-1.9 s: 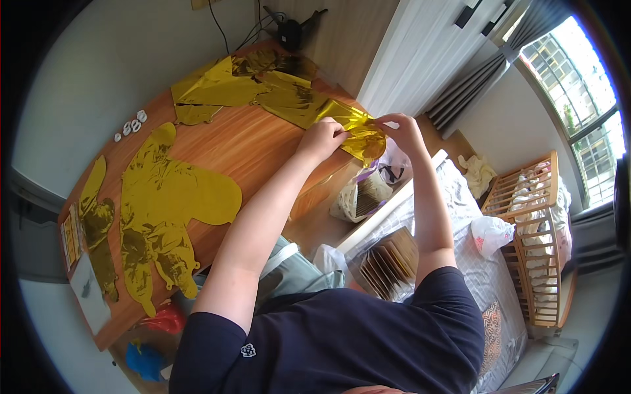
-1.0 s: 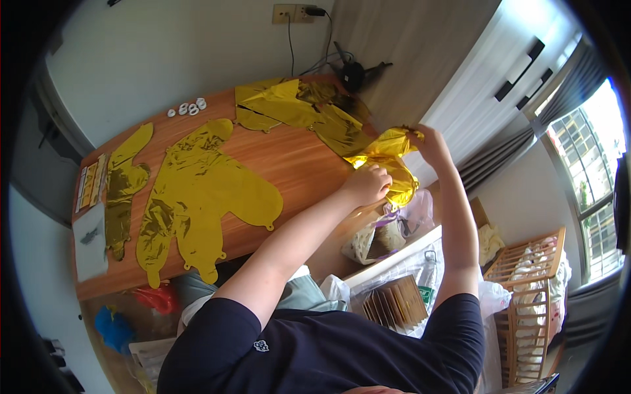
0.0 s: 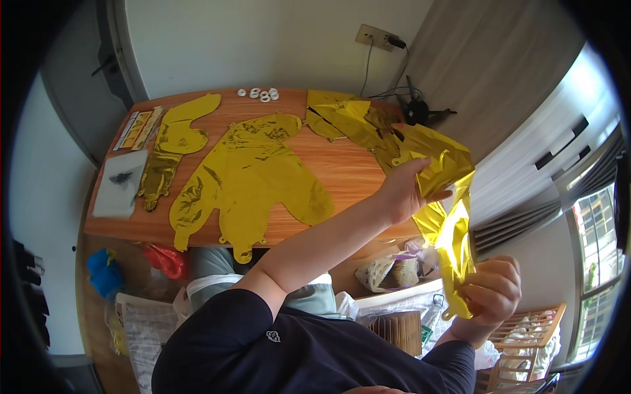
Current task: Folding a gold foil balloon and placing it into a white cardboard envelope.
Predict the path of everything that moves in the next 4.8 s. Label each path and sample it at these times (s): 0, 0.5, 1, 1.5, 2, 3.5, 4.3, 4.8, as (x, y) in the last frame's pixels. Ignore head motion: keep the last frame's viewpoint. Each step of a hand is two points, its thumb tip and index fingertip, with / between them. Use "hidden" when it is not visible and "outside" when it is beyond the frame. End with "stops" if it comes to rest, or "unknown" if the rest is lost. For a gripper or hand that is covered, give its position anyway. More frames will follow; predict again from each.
narrow gold foil balloon: (449, 192) (383, 190) (273, 172) (266, 176) (264, 157) (262, 171) stops
left hand: (426, 152)/(441, 159) (360, 178)/(376, 180) (248, 148)/(266, 153) (248, 167)/(241, 144) (248, 145)/(245, 140) (238, 160)/(232, 140) (245, 173)/(242, 141) (242, 179)/(244, 144)
right hand: (456, 295)/(469, 288) (435, 151)/(402, 145) (305, 113)/(304, 114) (307, 130)/(318, 116) (292, 180)/(289, 172) (299, 179)/(298, 167) stops

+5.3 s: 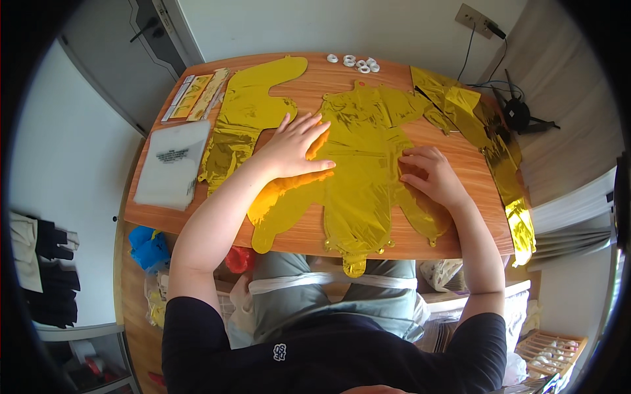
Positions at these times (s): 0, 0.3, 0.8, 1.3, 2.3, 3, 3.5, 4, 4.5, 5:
right hand: (406, 178)/(404, 159) (407, 179)/(404, 160) (412, 172)/(411, 154) (405, 95)/(418, 83) (406, 90)/(412, 89) (362, 79)/(366, 73) (380, 93)/(378, 88) (367, 98)/(367, 94) (361, 101)/(365, 87) (378, 92)/(390, 79)

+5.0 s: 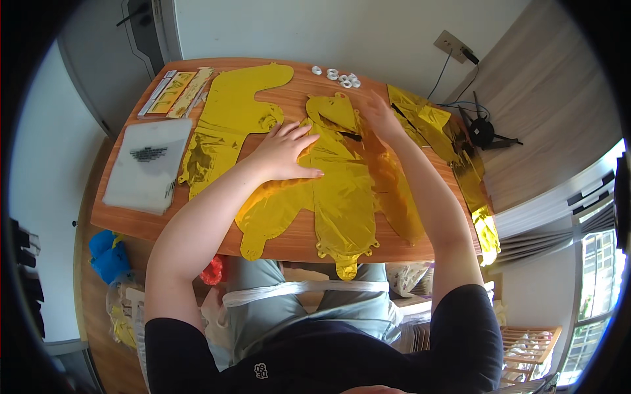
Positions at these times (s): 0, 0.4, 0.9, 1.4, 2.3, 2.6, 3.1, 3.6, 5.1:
narrow gold foil balloon: (342, 171) (345, 169) (344, 171) (340, 170) (340, 171) (339, 172) (335, 174) (330, 172) (318, 171)
wide gold foil letter balloon: (335, 177) (338, 175) (338, 176) (327, 178) (329, 178) (327, 180) (325, 183) (320, 176) (316, 173)
right hand: (360, 107)/(370, 95) (398, 182)/(410, 175) (404, 165)/(401, 168) (359, 163)/(352, 160) (351, 144)/(353, 127) (345, 148)/(351, 126) (335, 153)/(350, 123) (331, 152)/(347, 122) (325, 150)/(340, 122)

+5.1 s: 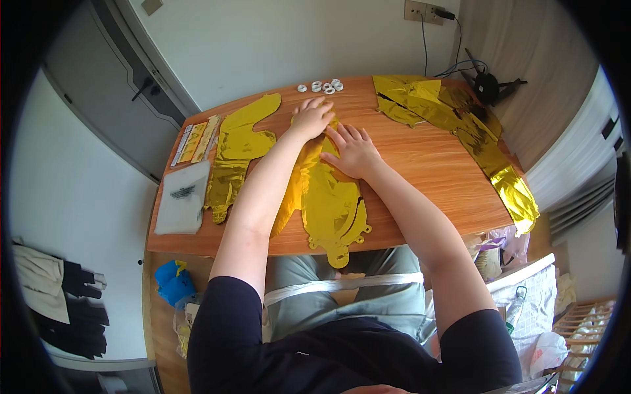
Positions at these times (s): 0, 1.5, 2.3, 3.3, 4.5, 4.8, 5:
left hand: (330, 115)/(329, 104) (331, 157)/(332, 140) (349, 208)/(360, 197) (305, 218)/(319, 203) (335, 216)/(324, 201) (335, 224)/(325, 203) (338, 227)/(323, 198)

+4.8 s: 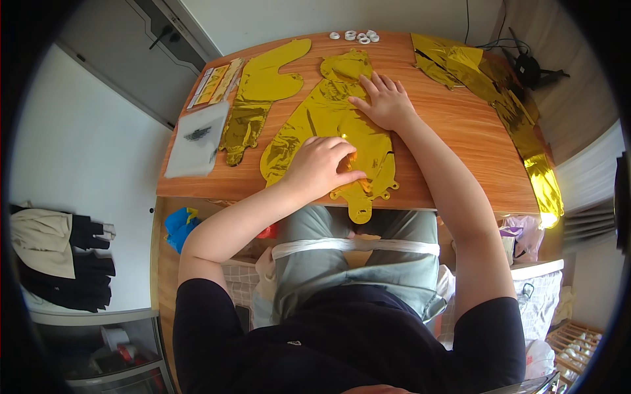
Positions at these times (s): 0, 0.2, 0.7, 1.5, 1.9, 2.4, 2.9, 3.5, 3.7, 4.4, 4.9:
wide gold foil letter balloon: (338, 128) (337, 129) (335, 127) (335, 124) (335, 123) (338, 126) (341, 124) (346, 126) (353, 134) (358, 130) (359, 129)
left hand: (360, 177)/(350, 153) (362, 181)/(350, 148) (362, 188)/(348, 144) (365, 189)/(350, 145) (366, 189)/(348, 136) (337, 168)/(314, 130) (275, 160)/(263, 154) (317, 114)/(300, 91) (361, 118)/(353, 93) (341, 130)/(336, 97) (338, 127)/(332, 92)

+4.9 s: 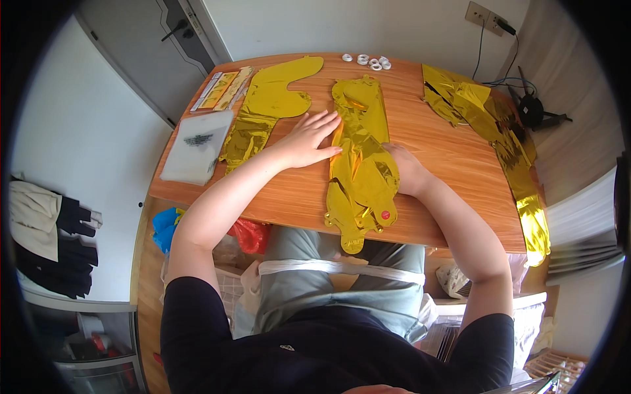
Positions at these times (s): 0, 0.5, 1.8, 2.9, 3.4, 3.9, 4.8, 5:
left hand: (341, 153)/(339, 116) (345, 161)/(342, 120) (350, 165)/(344, 122) (349, 154)/(346, 118) (337, 142)/(339, 110) (337, 125)/(335, 99) (333, 119)/(335, 109) (333, 121)/(334, 109)
right hand: (370, 174)/(365, 160) (370, 175)/(365, 159) (383, 161)/(371, 150) (357, 194)/(337, 182) (353, 199)/(334, 182) (350, 198)/(332, 184) stops

